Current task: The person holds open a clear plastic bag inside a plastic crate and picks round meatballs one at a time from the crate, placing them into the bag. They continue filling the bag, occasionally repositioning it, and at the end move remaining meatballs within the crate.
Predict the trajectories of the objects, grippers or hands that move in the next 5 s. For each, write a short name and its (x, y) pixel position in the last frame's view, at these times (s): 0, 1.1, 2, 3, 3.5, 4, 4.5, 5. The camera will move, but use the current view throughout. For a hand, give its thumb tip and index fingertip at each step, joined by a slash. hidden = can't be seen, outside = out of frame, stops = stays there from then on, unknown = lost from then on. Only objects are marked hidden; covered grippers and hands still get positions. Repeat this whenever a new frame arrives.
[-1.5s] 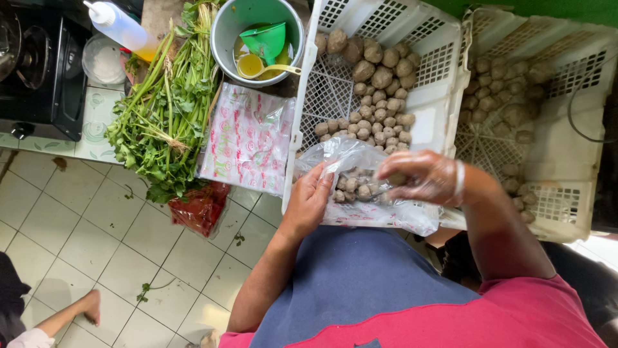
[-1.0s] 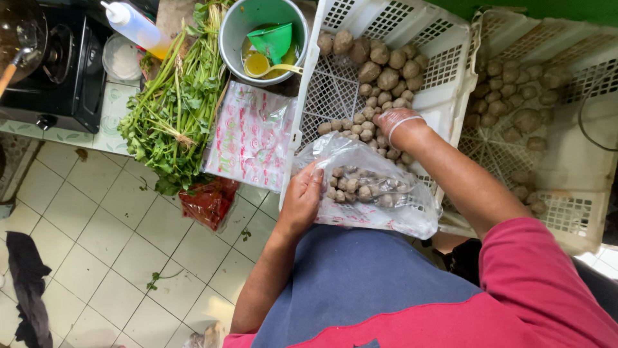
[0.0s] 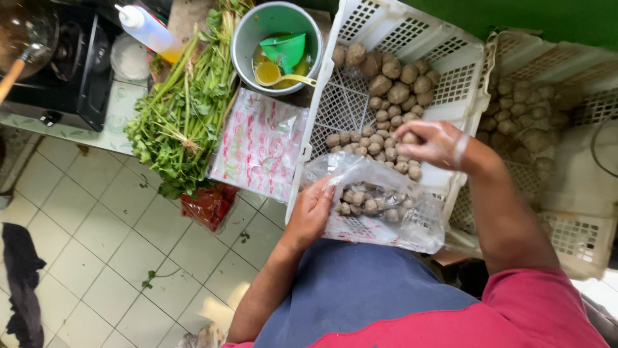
left hand: (332, 186)/(343, 177) (333, 184)/(344, 169) (332, 186)/(345, 176) (333, 193)/(346, 189) (329, 184)/(341, 176) (336, 219)/(345, 209) (336, 189)/(343, 196) (331, 184)/(337, 191)
right hand: (399, 155)/(394, 143) (375, 114)/(371, 101) (371, 135)/(358, 128) (374, 118)/(371, 112) (389, 215)/(375, 199) (374, 148)/(373, 136) (371, 176)/(375, 174) (382, 155)/(379, 149)

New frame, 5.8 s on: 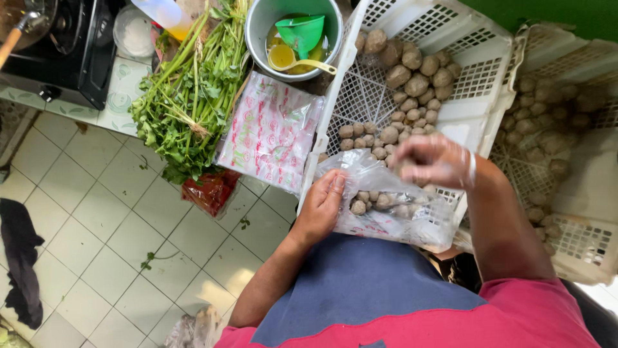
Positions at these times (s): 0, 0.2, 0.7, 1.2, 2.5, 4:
left hand: (343, 176)/(351, 183) (342, 179)/(354, 181) (345, 184)/(354, 189) (357, 195)/(358, 203) (360, 225)/(361, 216) (341, 178)/(351, 176)
right hand: (398, 175)/(391, 166) (391, 190)/(383, 179) (383, 126)/(381, 116) (372, 132)/(372, 122) (350, 131)/(350, 123) (407, 152)/(400, 148)

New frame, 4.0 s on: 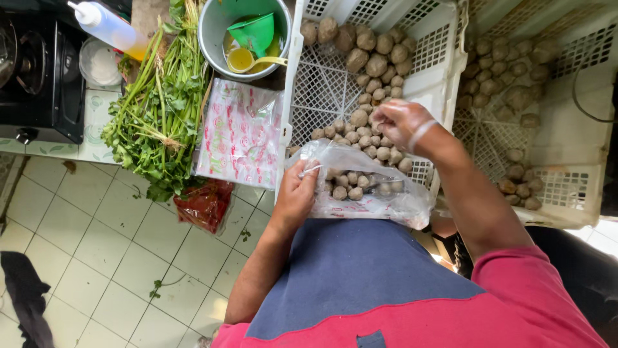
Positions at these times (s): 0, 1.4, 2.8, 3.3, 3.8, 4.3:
left hand: (317, 167)/(327, 164) (315, 166)/(325, 158) (318, 168)/(326, 160) (325, 159)/(321, 139) (310, 160)/(323, 155) (307, 160)/(324, 156)
right hand: (380, 132)/(373, 130) (397, 130)/(392, 123) (390, 114)/(373, 107) (371, 180)/(360, 163) (403, 141)/(402, 137) (384, 125)/(372, 114)

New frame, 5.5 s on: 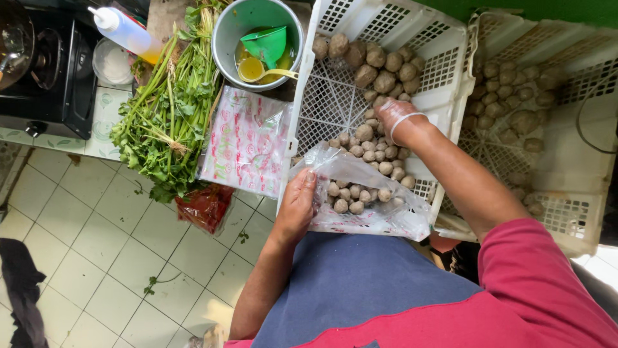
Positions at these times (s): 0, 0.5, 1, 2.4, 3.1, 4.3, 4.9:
right hand: (393, 127)/(381, 118) (388, 144)/(377, 135) (389, 168)/(384, 160) (406, 112)/(405, 110) (369, 192)/(354, 173) (377, 120)/(366, 116) (378, 178)/(368, 164)

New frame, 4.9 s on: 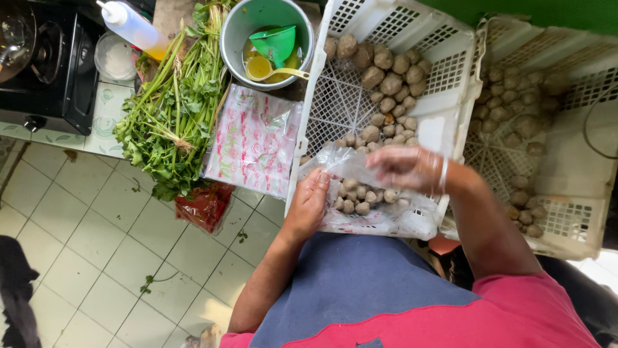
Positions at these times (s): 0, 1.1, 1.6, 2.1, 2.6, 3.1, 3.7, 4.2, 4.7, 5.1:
left hand: (328, 175)/(341, 178) (321, 175)/(334, 180) (328, 175)/(339, 170) (320, 172)/(333, 175) (330, 176)/(339, 169) (324, 173)/(336, 173) (336, 185)/(342, 189) (341, 186)/(344, 195) (327, 181)/(337, 176) (320, 179)/(331, 170)
right hand: (384, 179)/(374, 165) (410, 127)/(409, 126) (389, 181)/(385, 162) (406, 114)/(406, 114) (391, 183)/(374, 163) (385, 131)/(383, 119) (368, 197)/(365, 183) (393, 150)/(393, 140) (396, 181)/(390, 171) (385, 137)/(379, 132)

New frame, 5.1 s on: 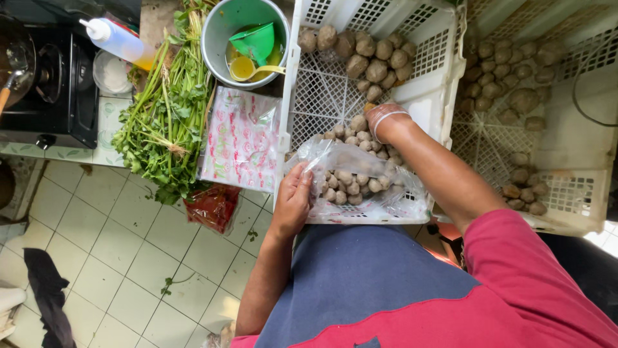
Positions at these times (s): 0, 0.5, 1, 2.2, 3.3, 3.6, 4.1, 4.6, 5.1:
right hand: (379, 126)/(374, 120) (367, 181)/(357, 159) (392, 119)/(392, 116) (357, 204)/(352, 193) (362, 191)/(348, 177) (397, 116)/(392, 113) (385, 162)/(374, 149) (395, 104)/(392, 103) (380, 163)/(377, 148)

